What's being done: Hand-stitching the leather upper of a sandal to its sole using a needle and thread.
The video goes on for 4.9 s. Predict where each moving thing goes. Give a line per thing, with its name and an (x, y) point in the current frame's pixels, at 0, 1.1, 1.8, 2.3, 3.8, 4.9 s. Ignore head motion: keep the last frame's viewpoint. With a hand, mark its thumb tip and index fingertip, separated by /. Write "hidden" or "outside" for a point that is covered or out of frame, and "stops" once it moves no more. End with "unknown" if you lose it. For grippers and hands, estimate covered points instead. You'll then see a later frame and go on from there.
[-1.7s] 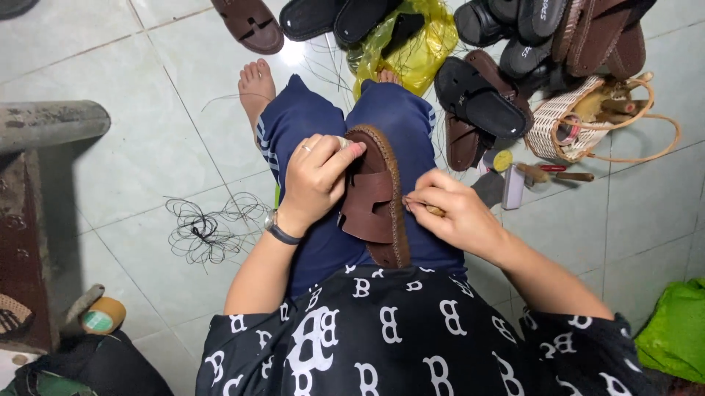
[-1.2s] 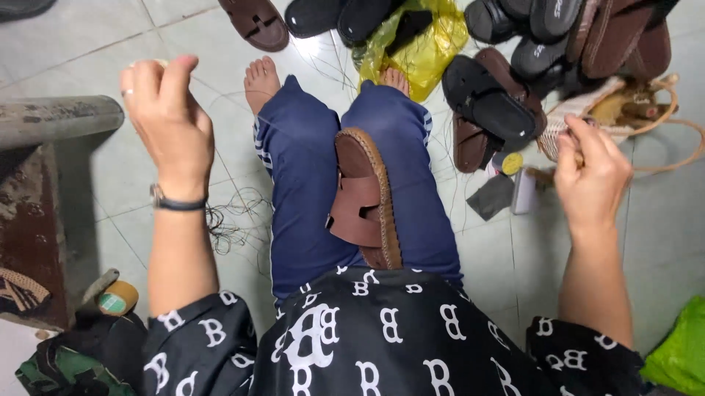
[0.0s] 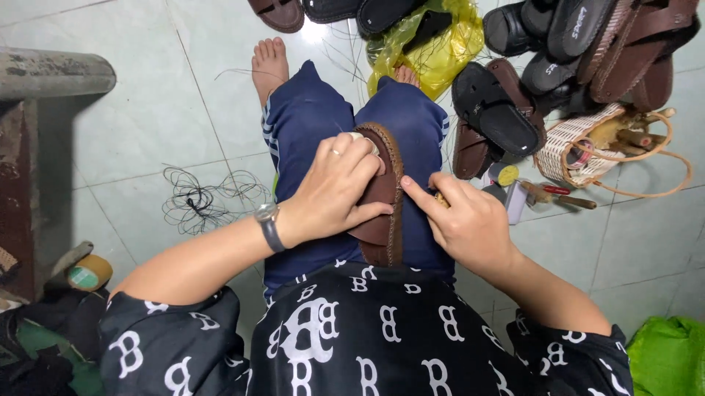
brown leather sandal: (380, 198) (377, 187) (379, 194) (375, 193) (380, 185) (378, 180)
wooden-handled stitching awl: (438, 198) hidden (437, 231) (558, 217) hidden hidden
stitching thread: hidden hidden (412, 195) (344, 158) (323, 138) hidden
left hand: (394, 211)/(378, 172) (377, 161)/(377, 160) (359, 158)/(365, 160) (260, 111)/(274, 106) (396, 200)/(387, 162) (367, 156)/(378, 160)
right hand: (428, 204)/(405, 183) (401, 199)/(403, 174) (409, 224)/(400, 221) (592, 201)/(632, 179) (407, 187)/(398, 177) (477, 203)/(442, 175)

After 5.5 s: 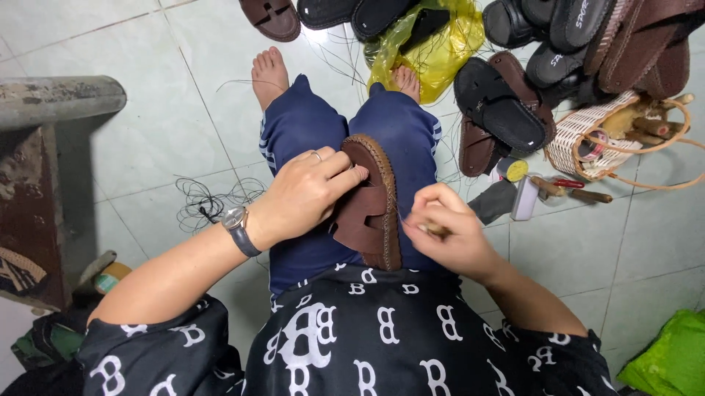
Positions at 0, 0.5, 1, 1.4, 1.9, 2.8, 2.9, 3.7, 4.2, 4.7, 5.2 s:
wooden-handled stitching awl: (432, 228) (489, 201) (454, 199) (428, 197) (416, 197) (396, 196) (395, 195) (396, 194) (485, 211) (589, 230) (506, 206)
stitching thread: (400, 220) (348, 171) (348, 169) (348, 168) (348, 165) (328, 176) (331, 175) hidden hidden (319, 162) (395, 214)
left hand: (346, 176)/(361, 170) (321, 153)/(324, 142) (324, 113)/(333, 140) (376, 220)/(359, 183) (301, 153)/(274, 133) (215, 156)/(221, 134) (279, 164)/(287, 148) (366, 178)/(364, 172) (340, 157)/(365, 161) (213, 98)/(226, 79) (343, 172)/(350, 193)
right hand: (411, 227)/(410, 224) (463, 186)/(459, 158) (404, 192)/(376, 171) (419, 206)/(394, 187) (391, 202)/(389, 186) (394, 205)/(393, 181) (391, 204)/(392, 181) (393, 204)/(395, 184) (401, 238)/(382, 229) (661, 219)/(649, 222) (405, 192)/(377, 176)

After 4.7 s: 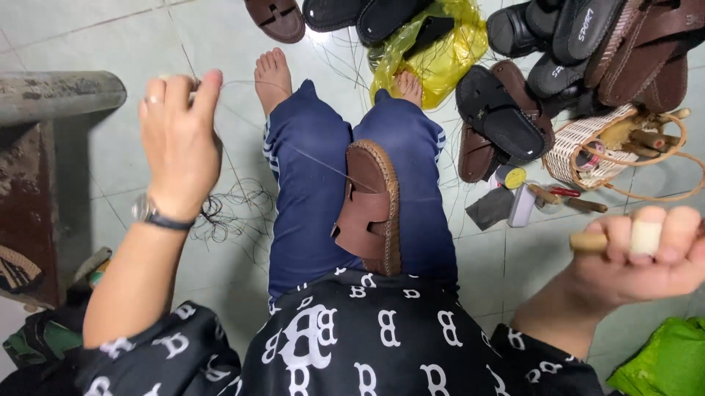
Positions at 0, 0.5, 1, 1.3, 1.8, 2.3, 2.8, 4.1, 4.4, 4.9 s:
brown leather sandal: (370, 208) (366, 208) (375, 205) (377, 204) (369, 200) (371, 202) (370, 204) (378, 207) (369, 200) (390, 201)
wooden-handled stitching awl: (590, 242) (510, 216) (437, 192) (430, 194) (418, 198) (406, 201) hidden hidden hidden (448, 192)
stitching thread: (327, 167) (402, 222) (340, 185) (306, 166) (369, 185) hidden hidden (415, 220) (408, 204) (398, 178)
left hand: (221, 100)/(235, 81) (352, 179)/(358, 200) (379, 234)/(372, 185) (398, 220)/(381, 190) (357, 185)/(359, 180) (373, 180)/(374, 173) (364, 160)/(372, 167) (362, 170)/(377, 205) (356, 127)/(354, 158) (395, 202)/(377, 162)
right hand: (662, 234)/(650, 236) (412, 200)/(384, 182) (427, 203)/(401, 188) (426, 209)/(399, 189) (409, 210)/(404, 188) (403, 209)/(405, 186) (461, 233)/(409, 218) (420, 191)/(389, 177) (413, 184)/(382, 171) (440, 193)/(412, 181)

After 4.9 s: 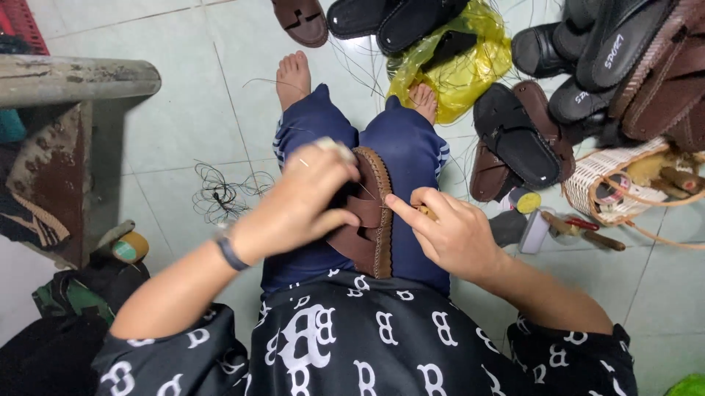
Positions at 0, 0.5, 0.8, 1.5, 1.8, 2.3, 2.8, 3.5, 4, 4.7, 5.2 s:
brown leather sandal: (366, 213) (375, 210) (374, 210) (371, 211) (370, 215) (356, 215) (351, 217) (346, 215) (356, 216) (363, 201) (354, 207)
wooden-handled stitching awl: (424, 211) hidden hidden hidden (400, 213) hidden hidden hidden (426, 204) (412, 208) (403, 210)
stitching thread: (369, 192) (377, 195) (381, 197) (383, 194) (385, 202) (389, 212) (411, 255) (368, 229) (367, 213) (366, 191) (383, 198)
left hand: (363, 216)/(353, 175) (395, 227)/(383, 174) (370, 202)/(355, 195) (369, 190)/(374, 196) (353, 183)/(375, 182) (343, 187)/(357, 188) (286, 158)/(311, 154) (324, 173)/(335, 198) (363, 237)/(361, 191) (370, 228)/(371, 172) (352, 192)/(364, 194)
right hand: (417, 211)/(389, 197) (402, 206)/(395, 194) (399, 213)/(396, 195) (397, 214)/(397, 198) (394, 217)/(398, 196) (402, 256)/(370, 236) (440, 240)/(442, 233) (398, 206)/(372, 187) (415, 214)/(387, 195) (402, 207)/(389, 187) (396, 213)/(399, 195)

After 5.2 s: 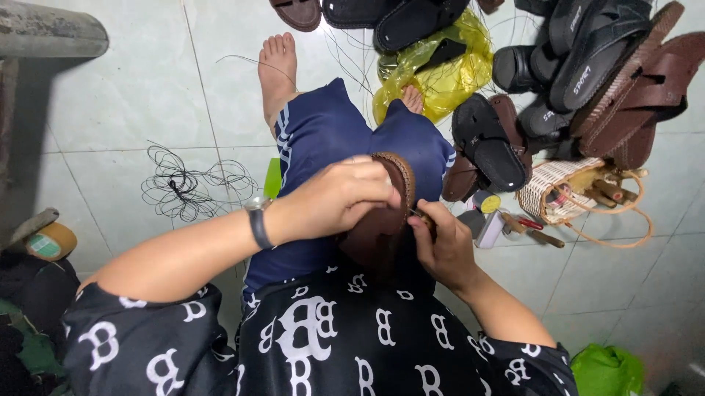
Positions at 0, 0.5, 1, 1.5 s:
wooden-handled stitching awl: (423, 218) (427, 230) (432, 242) hidden
stitching thread: (411, 207) (426, 215) (414, 221) (367, 191)
left hand: (392, 202)/(404, 205) (370, 186)/(402, 188) (382, 200)/(401, 200) (297, 111)/(286, 94)
right hand: (414, 221)/(420, 203) (493, 250)/(461, 221) (415, 235)/(413, 226) (504, 199)/(515, 172)

